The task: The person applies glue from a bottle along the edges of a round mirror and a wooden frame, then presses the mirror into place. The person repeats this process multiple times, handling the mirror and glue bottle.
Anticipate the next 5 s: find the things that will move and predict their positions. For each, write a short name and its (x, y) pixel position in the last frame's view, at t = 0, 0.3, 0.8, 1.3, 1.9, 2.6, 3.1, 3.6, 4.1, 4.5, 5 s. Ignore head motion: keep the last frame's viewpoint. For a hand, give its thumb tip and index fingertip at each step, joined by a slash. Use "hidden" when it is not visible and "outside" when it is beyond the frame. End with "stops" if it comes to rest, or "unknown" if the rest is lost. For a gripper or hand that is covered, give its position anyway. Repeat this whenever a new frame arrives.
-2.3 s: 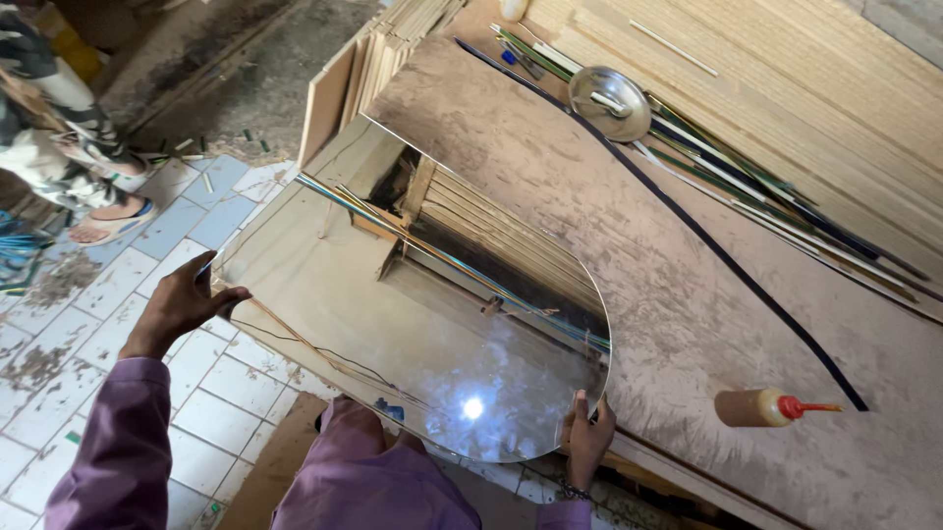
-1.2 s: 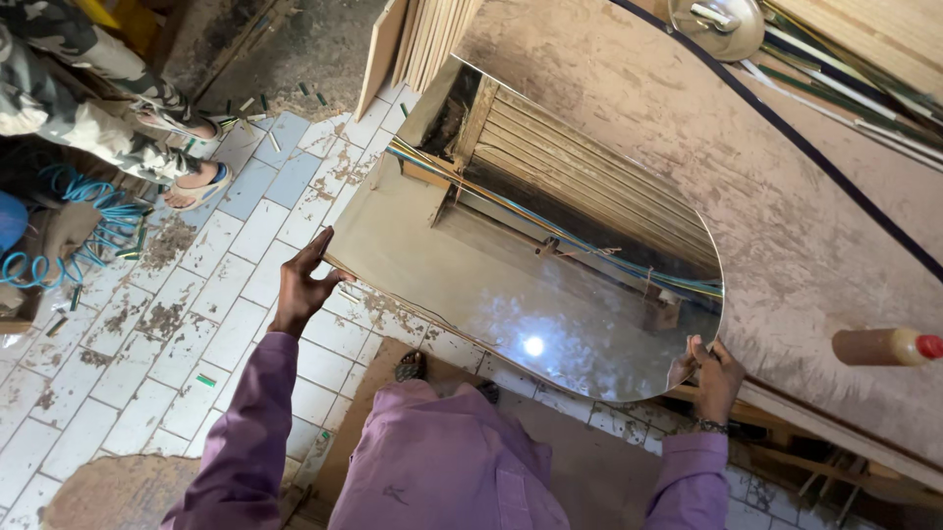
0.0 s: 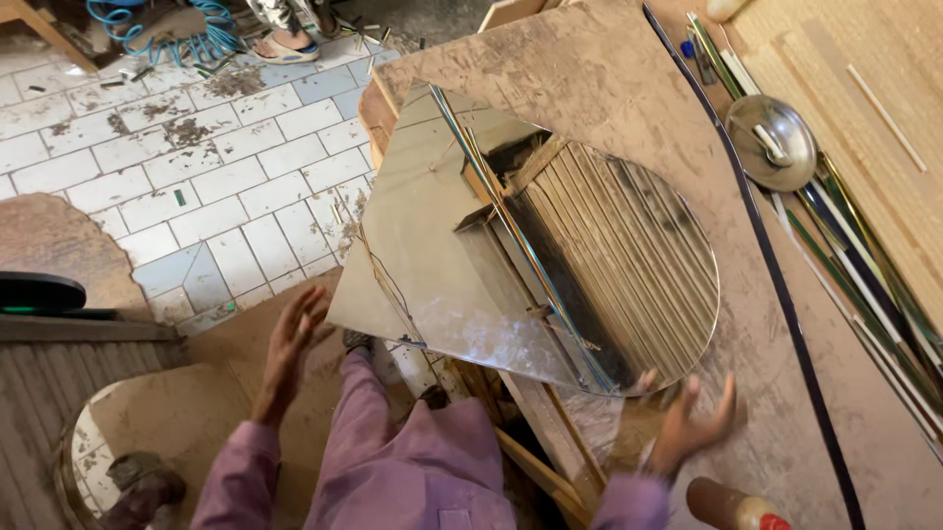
arched mirror with wooden backing: (523, 247) (520, 245) (510, 256) (532, 221) stops
amber glue bottle with red nozzle: (732, 508) (732, 508) (707, 453) (241, 33) (286, 38) (307, 65) (292, 106) (300, 166) (266, 217) (232, 251) (186, 286)
left hand: (312, 317)/(312, 286) (358, 216)/(368, 221) (368, 238)/(372, 237) (377, 183)/(325, 112) (354, 136)/(337, 136) (367, 154)/(357, 153) (357, 193)/(344, 191) (353, 240)/(356, 234) (319, 282)/(329, 270) (285, 305)/(313, 288) (264, 335)/(281, 319)
right hand: (690, 382)/(727, 382) (698, 471)/(761, 505) (697, 447)/(780, 450) (396, 156)/(398, 159) (460, 123)/(446, 96) (474, 116)/(461, 115) (499, 136)/(488, 114) (473, 194)/(455, 183) (446, 192)/(412, 159) (410, 237)/(379, 207) (374, 280)/(371, 263)

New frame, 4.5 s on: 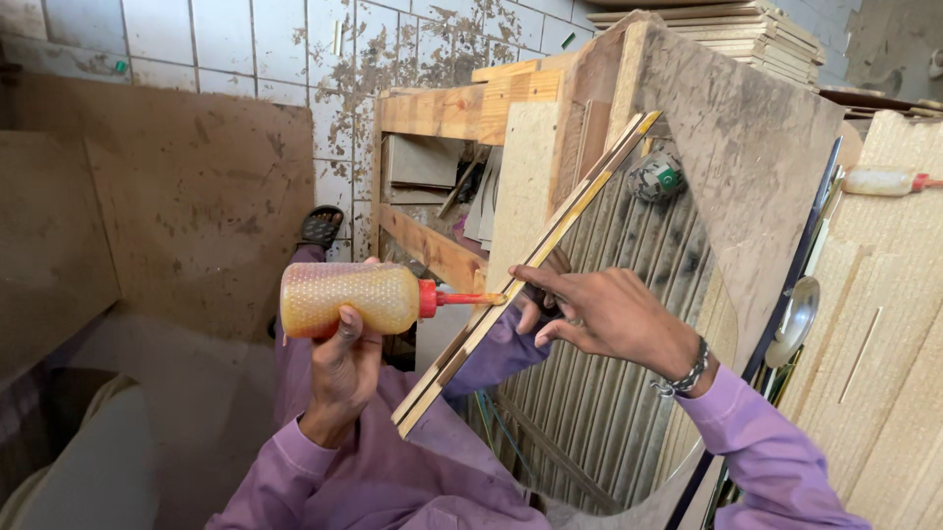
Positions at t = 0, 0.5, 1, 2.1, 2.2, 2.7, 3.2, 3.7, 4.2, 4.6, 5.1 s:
amber glue bottle with red nozzle: (355, 299) (323, 334) (313, 358) (235, 343) (229, 338) (224, 316) (460, 147) (535, 81) (539, 96) (514, 125) (471, 159)
left hand: (346, 309)/(367, 266) (314, 348)/(322, 301) (302, 374)/(323, 324) (250, 376)/(208, 305) (238, 372)/(200, 298) (254, 384)/(212, 269) (495, 190)/(430, 106) (558, 99)/(504, 59) (564, 124)/(517, 74) (536, 149)/(491, 104) (469, 173)/(449, 141)
right hand: (537, 337)/(514, 260) (495, 398)/(469, 315) (474, 401)/(476, 321) (525, 350)/(453, 321) (524, 324)/(486, 268) (541, 299)/(523, 242) (769, 122)/(696, 83) (670, 202)/(686, 118) (673, 153)/(676, 74) (665, 178)/(651, 102) (655, 170)/(644, 115)

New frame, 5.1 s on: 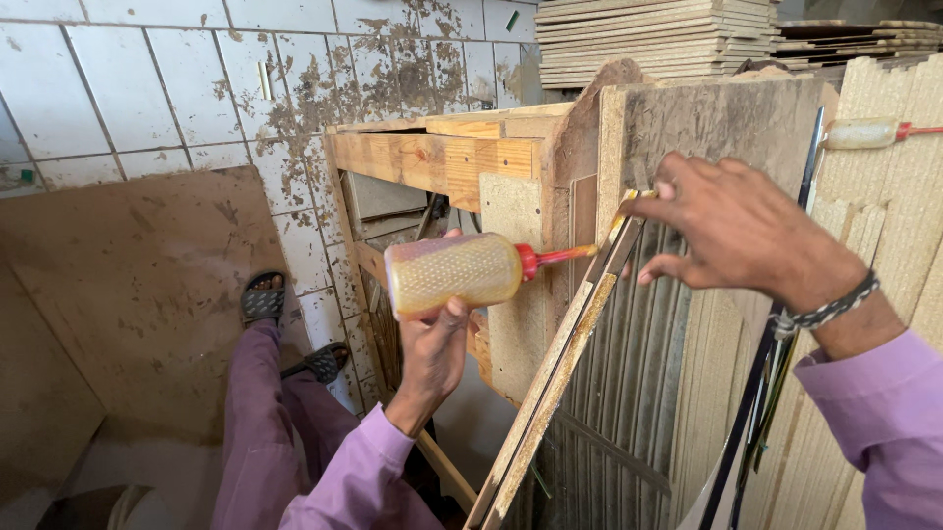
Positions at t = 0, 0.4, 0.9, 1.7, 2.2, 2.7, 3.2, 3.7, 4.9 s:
amber glue bottle with red nozzle: (457, 275) (434, 308) (450, 295) (362, 359) (311, 387) (221, 399) (199, 446) (253, 471) (205, 394)
left hand: (458, 304)/(430, 243) (439, 340)/(408, 272) (455, 321)/(429, 259) (355, 383)/(338, 317) (297, 414)/(300, 344) (198, 465)/(209, 350) outside/(184, 373) (265, 529)/(208, 415) (173, 432)/(212, 357)
right hand: (640, 291)/(627, 212) (646, 308)/(634, 215) (605, 349)/(607, 252) (563, 381)/(539, 286) (517, 440)/(476, 341) (605, 278)/(552, 223) (608, 194)/(567, 158) (482, 410)/(486, 304) (505, 395)/(473, 331)

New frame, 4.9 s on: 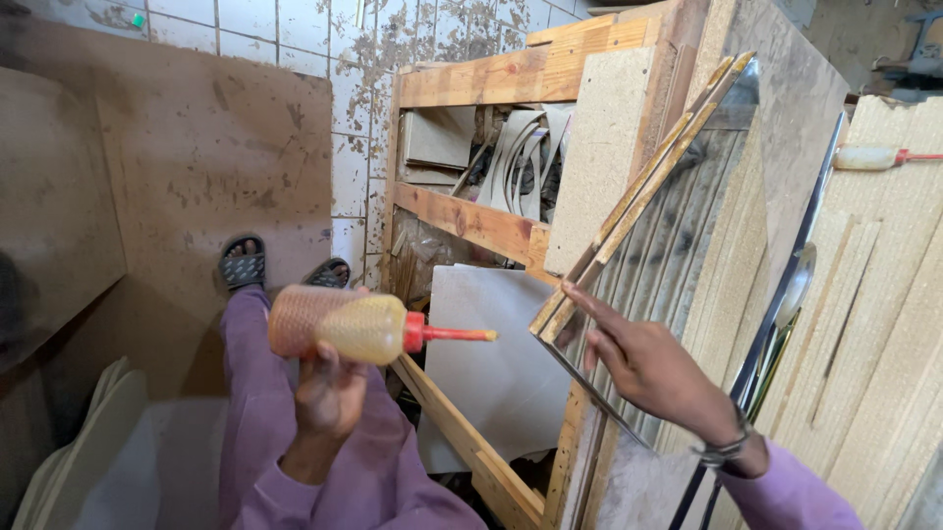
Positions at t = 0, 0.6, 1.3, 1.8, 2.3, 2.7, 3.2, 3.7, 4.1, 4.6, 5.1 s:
arched mirror with wooden backing: (678, 272) (678, 272) (678, 272) (678, 272) (678, 272) (678, 272) (678, 272) (678, 272) (678, 272) (676, 282) (618, 250)
amber glue bottle with red nozzle: (342, 325) (428, 315) (441, 304) (443, 339) (489, 332) (472, 347) (558, 374) (718, 489) (699, 508) (684, 506) (670, 501)
left hand: (322, 346)/(344, 301) (401, 297)/(422, 287) (381, 270)/(407, 264) (370, 300)/(405, 285) (411, 293)/(440, 281) (396, 308)/(432, 287) (461, 311)/(495, 293) (595, 363)/(603, 382) (591, 389)/(562, 371) (583, 338)/(574, 327) (526, 250)/(523, 250)
right hand: (593, 348)/(565, 290) (577, 309)/(553, 265) (671, 203)/(656, 156) (650, 223)/(634, 186) (653, 169)/(714, 112) (640, 186)/(682, 130) (614, 245)/(658, 193) (625, 470)/(676, 390) (649, 461)/(663, 472) (655, 473)/(672, 524) (592, 462)/(586, 458)

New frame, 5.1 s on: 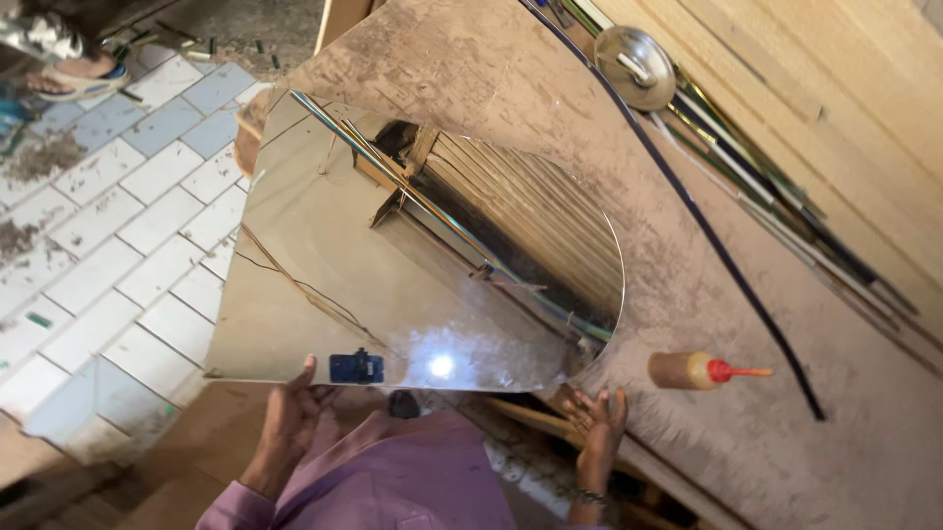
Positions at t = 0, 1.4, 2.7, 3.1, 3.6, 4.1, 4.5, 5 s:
arched mirror with wooden backing: (413, 258) (399, 250) (403, 240) (404, 219) (388, 197) (412, 201) (432, 183) (439, 192)
left hand: (310, 358)/(324, 352) (262, 266)/(270, 266) (367, 353)/(359, 331) (391, 325)/(379, 316) (367, 309)/(376, 310) (365, 284)/(364, 281) (365, 244)/(354, 241) (376, 249)/(363, 259)
right hand: (603, 394)/(615, 388) (372, 206)/(408, 167) (491, 166)/(511, 129) (542, 170)/(553, 136) (561, 200)/(570, 204) (575, 223)/(611, 196) (588, 317)/(617, 303) (613, 338)/(636, 315)

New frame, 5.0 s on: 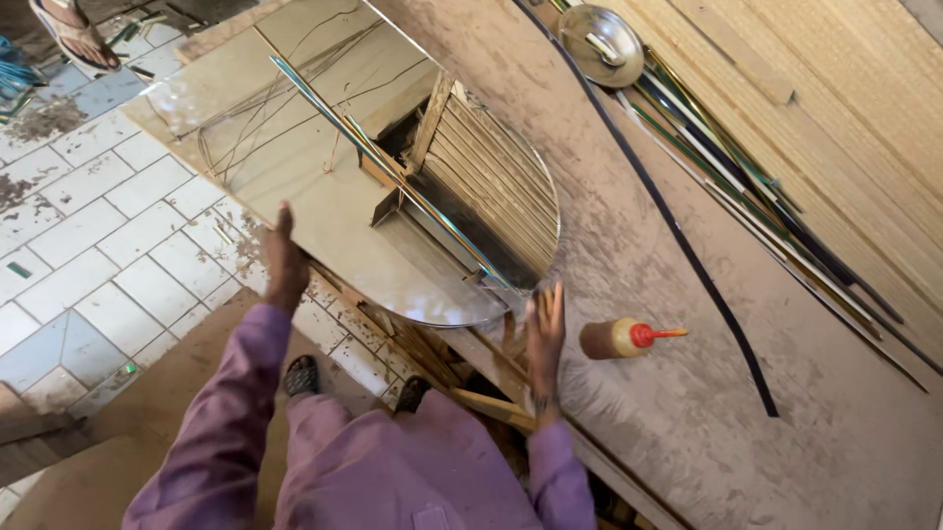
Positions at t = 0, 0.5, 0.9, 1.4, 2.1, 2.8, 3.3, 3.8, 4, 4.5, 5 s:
arched mirror with wooden backing: (361, 147) (321, 145) (315, 141) (319, 91) stops
amber glue bottle with red nozzle: (614, 339) (598, 324) (578, 303) (139, 186) outside (48, 211) (84, 225) (105, 248) (134, 266) (223, 329) (119, 297)
left hand: (285, 200)/(281, 215) (347, 270)/(336, 260) (320, 257)/(312, 256) (231, 225)/(94, 191) (22, 196)/(16, 213) (87, 237)/(93, 233) (103, 248)/(133, 235) (122, 269)/(154, 253) (145, 285)/(178, 270) (225, 342)/(259, 322) (164, 308)/(154, 300)
right hand: (532, 307)/(561, 286) (570, 330)/(623, 314) (569, 320)/(618, 286) (201, 194)/(217, 169) (47, 62)/(23, 51) (71, 36)/(46, 72) (99, 46)/(66, 79) (149, 69)/(112, 112) (184, 65)/(130, 115) (252, 130)/(206, 180) (244, 104)/(178, 120)

